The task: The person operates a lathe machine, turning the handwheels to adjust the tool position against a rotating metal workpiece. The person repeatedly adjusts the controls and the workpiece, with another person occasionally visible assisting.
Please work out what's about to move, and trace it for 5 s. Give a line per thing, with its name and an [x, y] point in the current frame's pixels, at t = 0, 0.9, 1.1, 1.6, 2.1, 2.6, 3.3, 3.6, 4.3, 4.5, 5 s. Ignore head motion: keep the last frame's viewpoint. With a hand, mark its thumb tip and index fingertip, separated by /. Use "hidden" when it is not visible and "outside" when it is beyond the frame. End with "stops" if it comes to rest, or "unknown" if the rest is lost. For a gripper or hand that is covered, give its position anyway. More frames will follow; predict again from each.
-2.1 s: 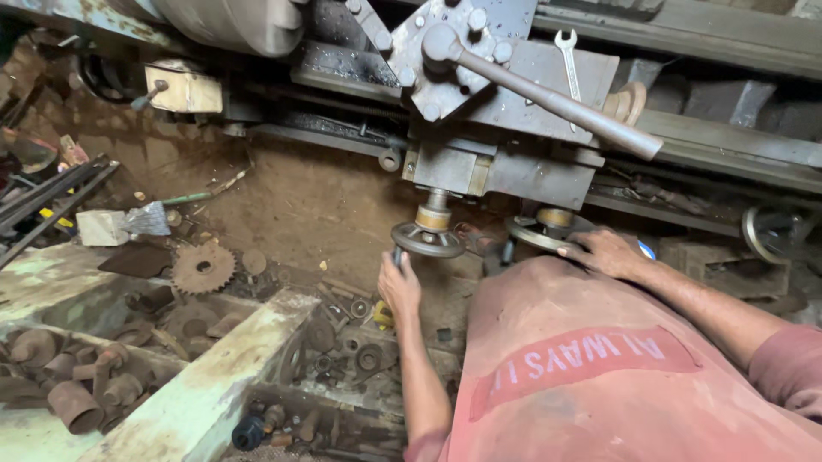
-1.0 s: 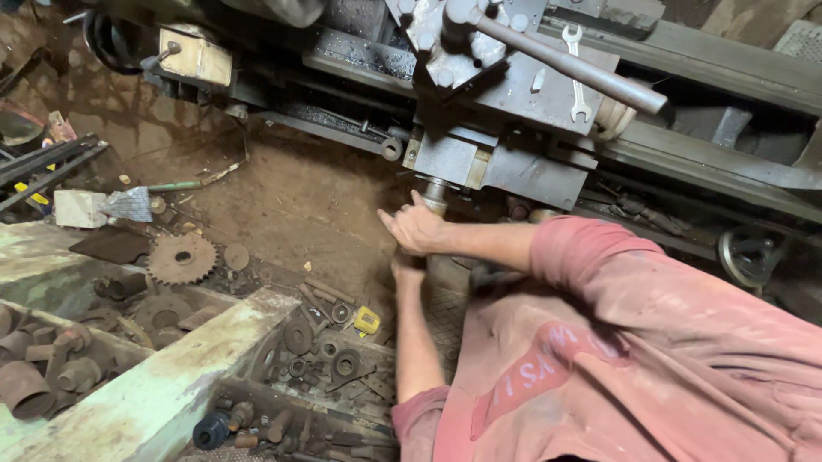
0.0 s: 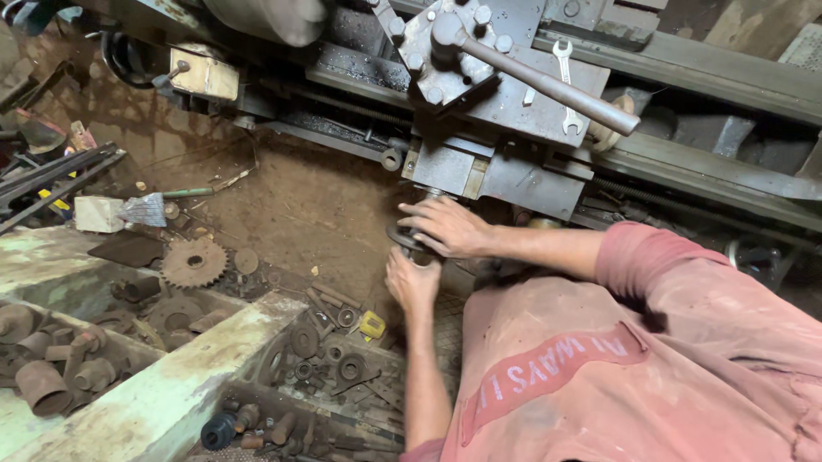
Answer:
left hand: [434, 257]/[405, 249] [450, 237]/[426, 237] [440, 228]/[420, 223] [388, 230]/[397, 215] [438, 258]/[397, 244] [459, 252]/[446, 259] [437, 226]/[430, 224] [390, 219]/[416, 212] [428, 252]/[397, 226] [442, 257]/[406, 238] [457, 245]/[439, 248]
right hand: [418, 241]/[404, 223] [390, 244]/[391, 235] [392, 247]/[392, 238] [451, 262]/[417, 258] [431, 247]/[403, 225] [369, 246]/[378, 227] [399, 246]/[386, 233] [421, 258]/[390, 232] [466, 259]/[441, 240] [442, 247]/[414, 231] [376, 250]/[386, 231]

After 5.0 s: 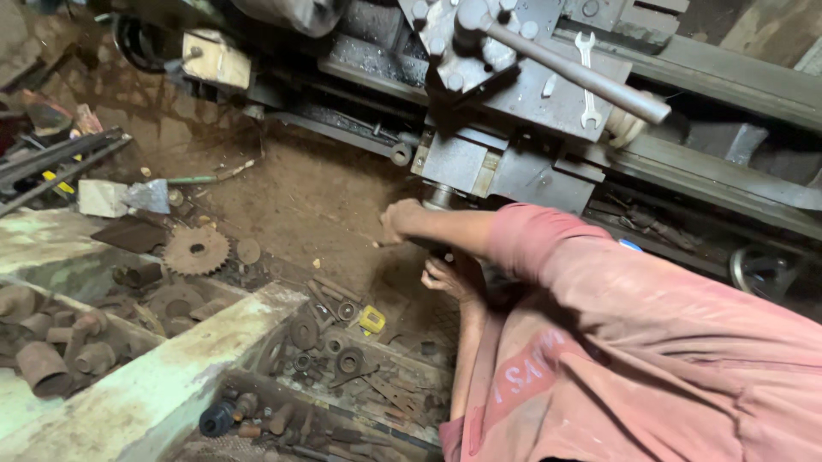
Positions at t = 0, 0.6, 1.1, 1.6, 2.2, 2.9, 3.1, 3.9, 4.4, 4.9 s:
left hand: [462, 243]/[444, 245] [438, 231]/[440, 224] [399, 221]/[414, 212] [407, 236]/[401, 215] [414, 237]/[406, 215] [444, 241]/[440, 234] [455, 259]/[447, 257] [423, 220]/[418, 214] [468, 244]/[452, 243] [400, 224]/[427, 249]
right hand: [382, 245]/[392, 227] [413, 250]/[400, 236] [453, 257]/[419, 246] [539, 257]/[543, 245] [560, 266]/[569, 253] [559, 263]/[566, 262] [558, 260]/[566, 255] [458, 264]/[417, 242] [407, 237]/[394, 219] [431, 255]/[408, 234]

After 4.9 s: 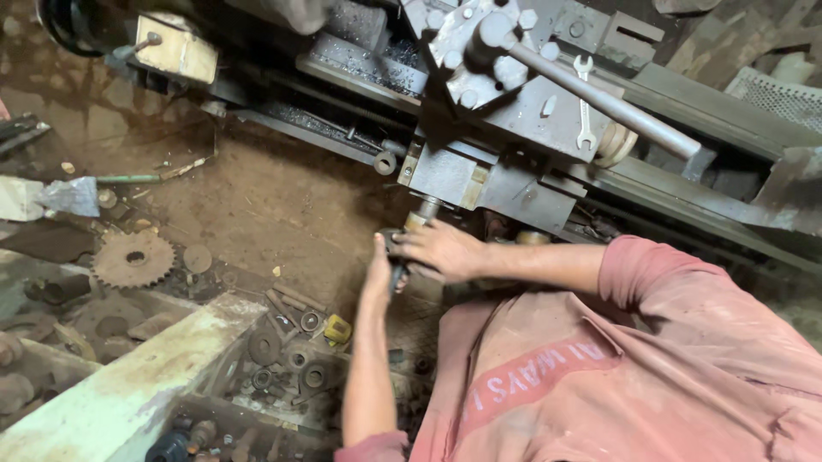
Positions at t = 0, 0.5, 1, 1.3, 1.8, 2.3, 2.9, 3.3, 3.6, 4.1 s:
left hand: [377, 234]/[405, 259] [377, 214]/[386, 216] [455, 258]/[413, 245] [434, 254]/[430, 258] [364, 225]/[406, 251] [419, 275]/[380, 256] [447, 259]/[408, 252] [411, 253]/[411, 264] [375, 240]/[415, 263] [386, 265]/[365, 236]
right hand: [417, 267]/[392, 247] [398, 253]/[382, 233] [369, 240]/[370, 228] [382, 237]/[373, 219] [430, 263]/[394, 252] [384, 254]/[381, 240] [371, 231]/[365, 217] [437, 268]/[408, 249] [457, 280]/[413, 255] [419, 276]/[378, 233]

